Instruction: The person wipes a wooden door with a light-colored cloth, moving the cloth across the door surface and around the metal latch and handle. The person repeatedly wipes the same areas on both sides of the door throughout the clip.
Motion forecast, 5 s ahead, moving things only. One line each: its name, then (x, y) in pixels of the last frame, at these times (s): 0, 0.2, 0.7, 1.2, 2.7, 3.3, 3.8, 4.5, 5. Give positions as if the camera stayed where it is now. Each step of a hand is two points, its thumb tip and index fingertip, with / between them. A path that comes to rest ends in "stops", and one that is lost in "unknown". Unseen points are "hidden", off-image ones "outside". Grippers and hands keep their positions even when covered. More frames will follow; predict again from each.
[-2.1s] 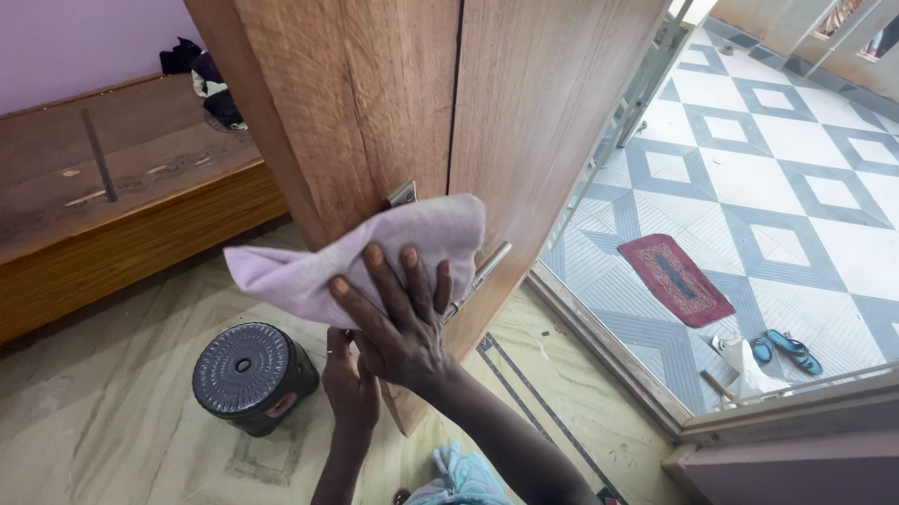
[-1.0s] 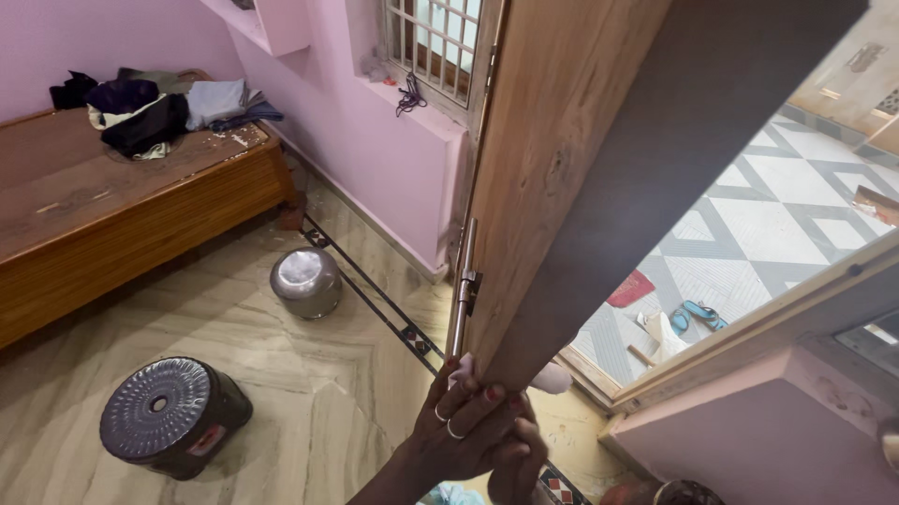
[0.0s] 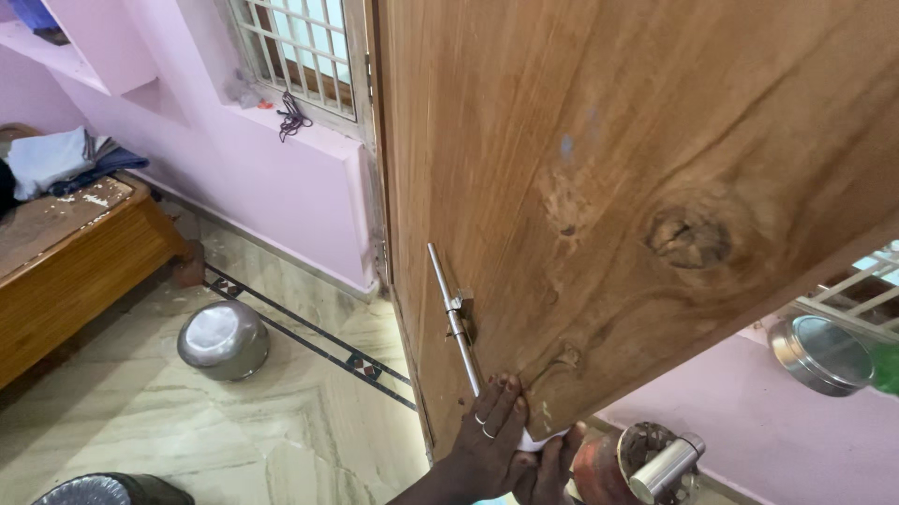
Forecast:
light lavender cloth: (538, 439) (534, 421) (462, 356) (436, 308) (456, 271) (462, 253) (461, 236) (473, 237) (468, 244)
wooden door with metal latch: (555, 210) (543, 208) (516, 218) (483, 208) (514, 199) (498, 171) (484, 134) (505, 144) (472, 100)
left hand: (532, 454)/(520, 395) (544, 442)/(534, 402) (438, 339)/(449, 320) (413, 280)/(417, 261) (443, 281)/(448, 257) (448, 258)/(450, 237) (447, 243)/(448, 222) (456, 244)/(460, 223) (463, 228)/(462, 216)
right hand: (531, 462)/(562, 440) (549, 445)/(569, 424) (434, 389)/(443, 344) (422, 324)/(424, 283) (455, 317)/(446, 280) (469, 297)/(458, 263) (475, 282)/(464, 249) (483, 274)/(477, 247) (482, 259)/(481, 235)

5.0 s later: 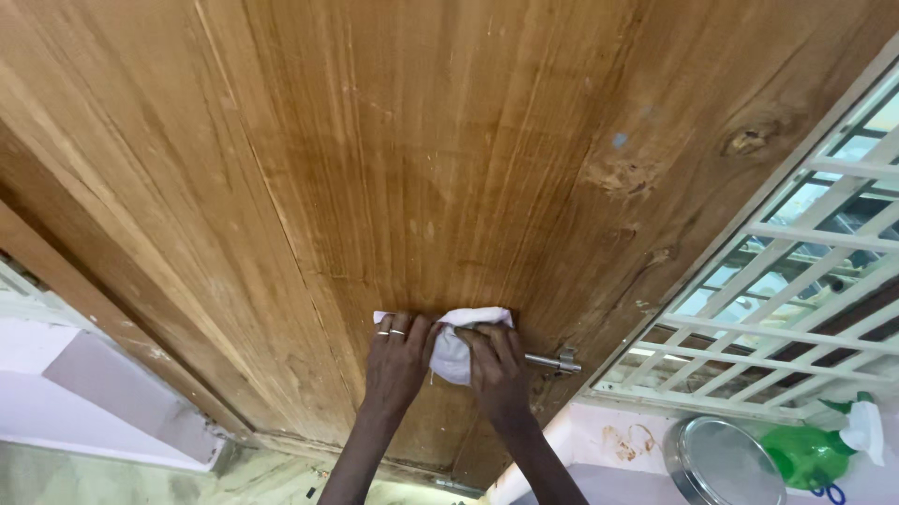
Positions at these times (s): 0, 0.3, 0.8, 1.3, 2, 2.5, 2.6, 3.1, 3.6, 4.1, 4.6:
light lavender cloth: (454, 341) (423, 288) (450, 242) (302, 190) (381, 52) outside (83, 1) (330, 246) (445, 236) (461, 79) outside
left hand: (439, 327)/(432, 317) (416, 286)/(412, 274) (482, 294)/(495, 249) (329, 202)/(282, 156) (446, 108)/outside outside outside (379, 270)/(363, 226) (462, 261)/(477, 221) (450, 117)/(468, 54) outside
right hand: (473, 347)/(464, 326) (443, 321)/(442, 289) (451, 297)/(474, 267) (340, 262)/(341, 218) (339, 295)/(340, 261) (357, 299)/(340, 273) (356, 299)/(339, 277) (310, 332)/(321, 284) (397, 304)/(447, 261) (463, 103)/(511, 42) unknown

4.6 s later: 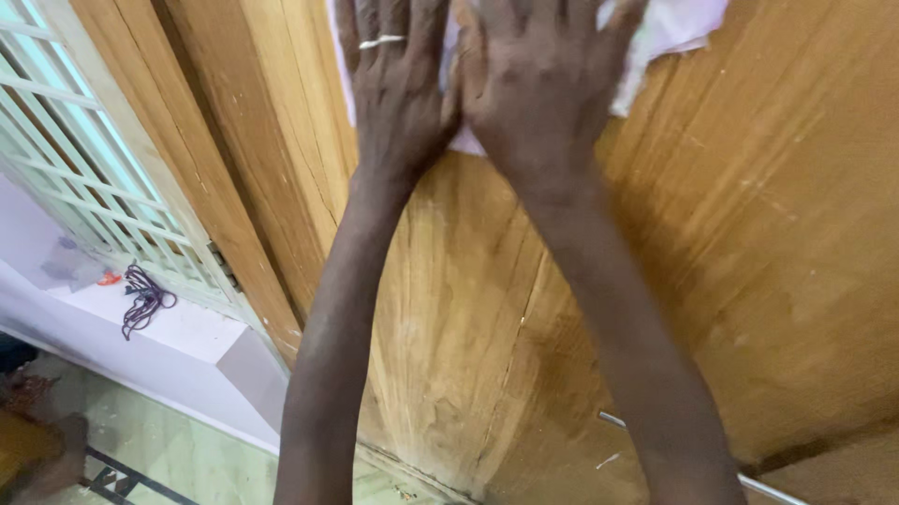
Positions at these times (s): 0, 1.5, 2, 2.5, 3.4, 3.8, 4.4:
light lavender cloth: (499, 35) (496, 378) (574, 422) (584, 422) (890, 470) outside (853, 495)
left hand: (456, 50)/outside (494, 398)/(504, 372) (563, 451)/(587, 433) (562, 436)/(596, 424) outside outside outside/(869, 497)

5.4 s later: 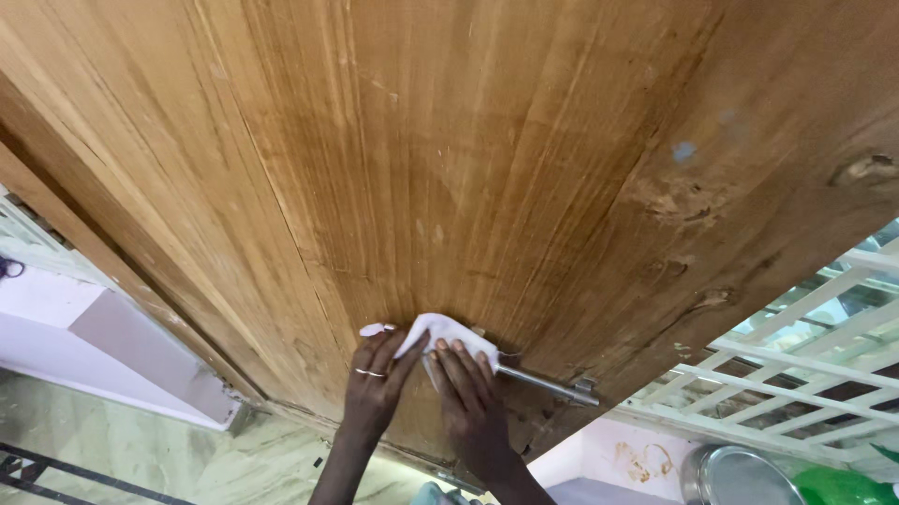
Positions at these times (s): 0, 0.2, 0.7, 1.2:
light lavender cloth: (435, 339) (394, 322) (466, 355) (489, 372)
left hand: (409, 361)/(421, 334) (379, 347)/(379, 320) (454, 300)/(460, 292) (448, 334)/(453, 313)
right hand: (447, 386)/(435, 353) (410, 379)/(390, 342) (484, 335)/(471, 319) (511, 373)/(513, 325)

